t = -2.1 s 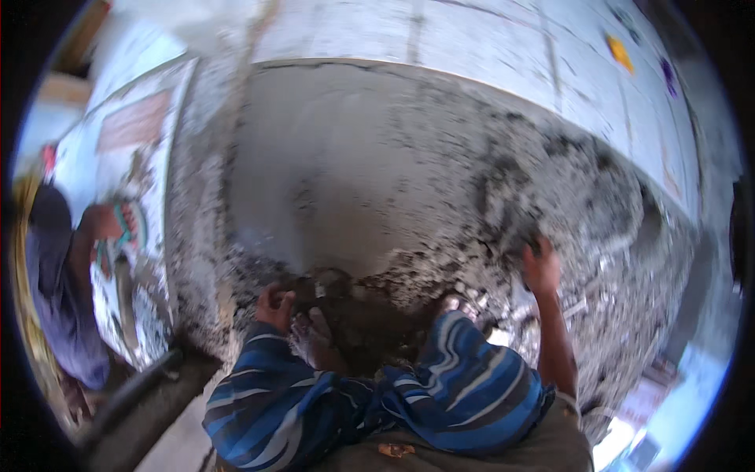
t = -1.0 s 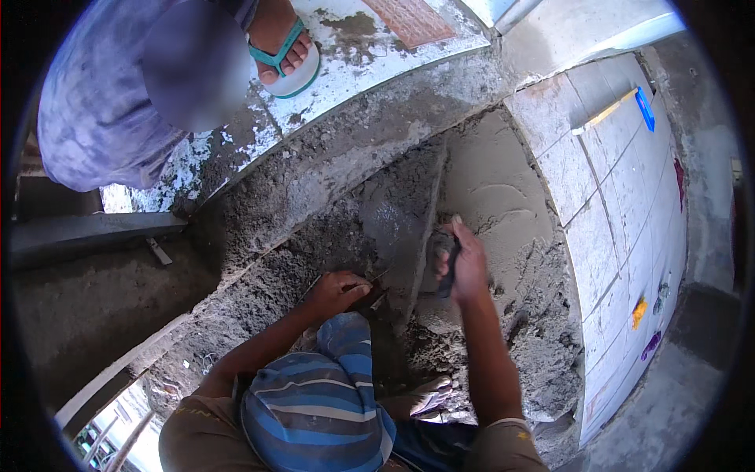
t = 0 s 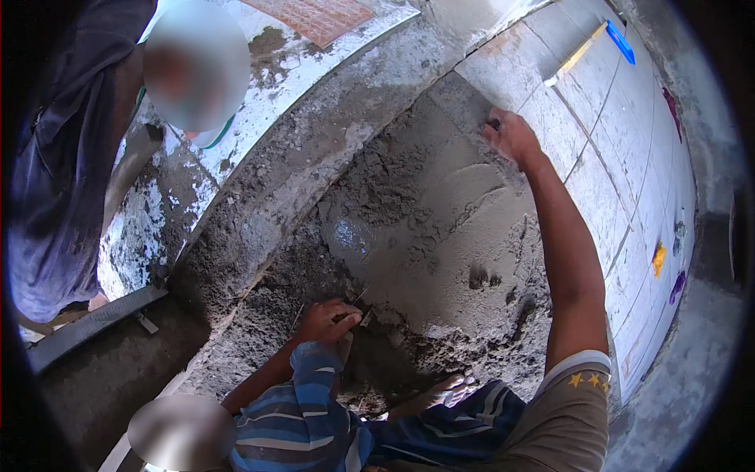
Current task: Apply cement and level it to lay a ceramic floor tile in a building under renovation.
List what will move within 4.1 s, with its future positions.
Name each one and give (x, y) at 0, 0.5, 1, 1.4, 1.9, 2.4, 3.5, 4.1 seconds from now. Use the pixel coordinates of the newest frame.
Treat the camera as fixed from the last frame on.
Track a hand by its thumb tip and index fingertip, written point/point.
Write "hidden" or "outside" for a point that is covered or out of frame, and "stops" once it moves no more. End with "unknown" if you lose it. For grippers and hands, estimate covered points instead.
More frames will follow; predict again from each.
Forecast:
rectangular cement trowel: (478, 120) (483, 144) (397, 219) (385, 232) (377, 245) (467, 129) (437, 227) (496, 146)
left hand: (360, 319)/(357, 314) (357, 321)/(351, 305) (356, 322)/(351, 306) (355, 324)/(349, 306) (345, 327)/(340, 307) (340, 330)/(334, 306) (324, 324)/(317, 306) (328, 324)/(323, 304)
right hand: (487, 130)/(493, 121) (487, 151)/(491, 150) (409, 219)/(416, 209) (396, 244)/(404, 234) (395, 251)/(405, 244) (476, 143)/(483, 138) (456, 248)/(462, 239) (498, 168)/(502, 161)

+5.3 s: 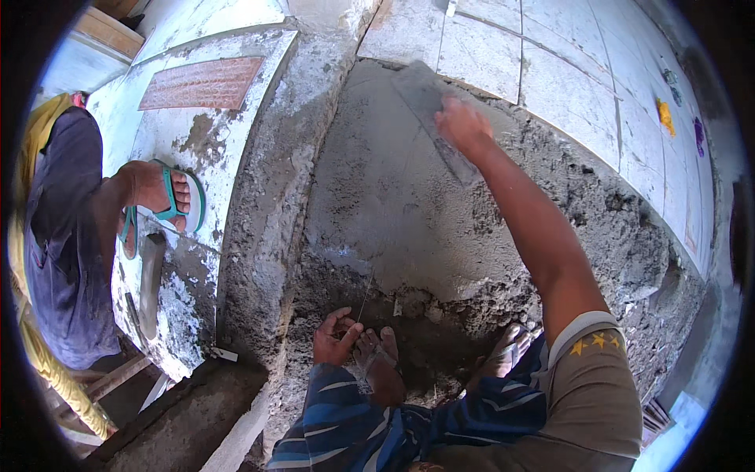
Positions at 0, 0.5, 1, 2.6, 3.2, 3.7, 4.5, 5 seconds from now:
rectangular cement trowel: (436, 122) (421, 152) (494, 163) (502, 171) (400, 207) (429, 172) (429, 107) (439, 81)
left hand: (361, 328)/(351, 311) (363, 319)/(352, 304) (360, 324)/(349, 309) (350, 318)/(341, 302) (349, 317)/(337, 302) (342, 324)/(330, 309) (353, 325)/(340, 308) (356, 330)/(345, 314)
right hand: (442, 116)/(448, 112) (427, 157)/(436, 144) (490, 155)/(497, 158) (505, 165)/(508, 153) (420, 212)/(425, 205) (448, 168)/(450, 165) (416, 101)/(433, 103) (424, 67)/(444, 70)

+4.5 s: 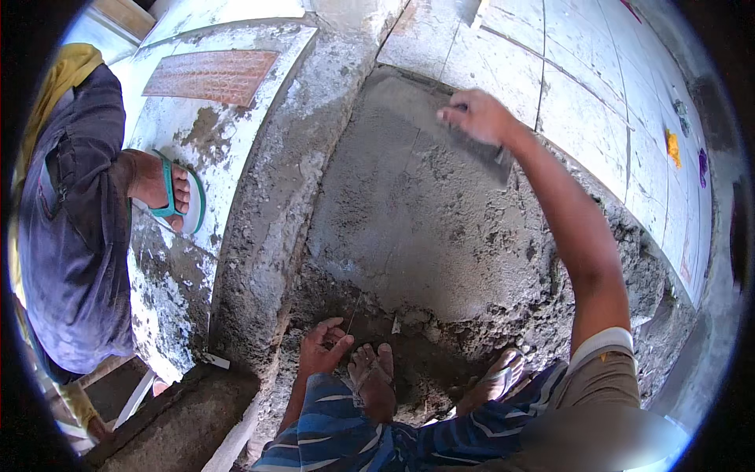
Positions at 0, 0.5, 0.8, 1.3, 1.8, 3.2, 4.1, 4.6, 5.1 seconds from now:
rectangular cement trowel: (448, 124) (460, 97) (530, 167) (460, 190) (594, 288) (547, 239) (464, 218) (461, 244) (522, 226)
left hand: (352, 340)/(339, 321) (354, 345)/(342, 328) (353, 342)/(341, 326) (351, 345)/(340, 328) (336, 335)/(329, 321) (350, 327)/(332, 310) (347, 334)/(331, 316) (342, 334)/(329, 318) (326, 298)/(310, 283)
right hand: (437, 117)/(453, 119) (447, 80)/(466, 85) (508, 144)/(520, 147) (482, 202)/(491, 187) (599, 294)/(605, 289) (550, 248)/(560, 238) (478, 236)/(483, 222) (480, 253)/(487, 245) (514, 246)/(519, 238)

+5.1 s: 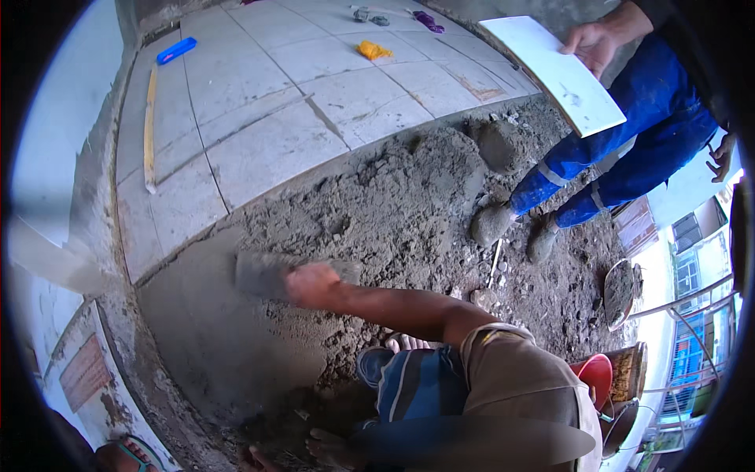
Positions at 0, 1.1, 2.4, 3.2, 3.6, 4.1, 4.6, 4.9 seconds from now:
rectangular cement trowel: (283, 277) (395, 275) (384, 228) (374, 211) (375, 208) (380, 212) (381, 232) (376, 227)
white ceramic tile: (554, 71) (397, 125) outside outside outside stops
left hand: (260, 438)/(247, 439) (364, 145)/(363, 140) outside outside stops
right hand: (292, 296)/(295, 284) (386, 259)/(390, 252) (389, 240)/(399, 234) (390, 228)/(402, 227) (391, 227)/(404, 226) (395, 230)/(404, 230) (389, 243)/(401, 236) (386, 244)/(396, 238)

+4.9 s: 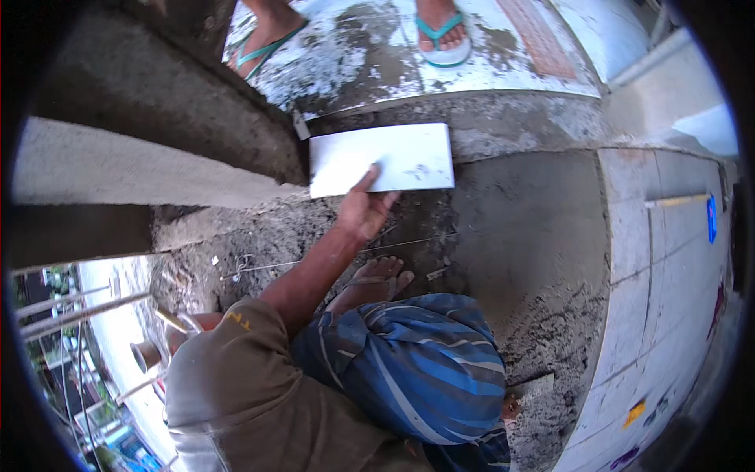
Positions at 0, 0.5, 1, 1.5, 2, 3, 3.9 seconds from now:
white ceramic tile: (382, 158) (376, 156) (368, 142) (368, 137) (401, 158) (578, 134) (573, 129)
left hand: (368, 166)/(375, 162) (365, 164)/(373, 163) (357, 148)/(365, 146) (362, 144)/(368, 141) (392, 166)/(394, 159) (572, 116)/(560, 105) (568, 118)/(556, 108)

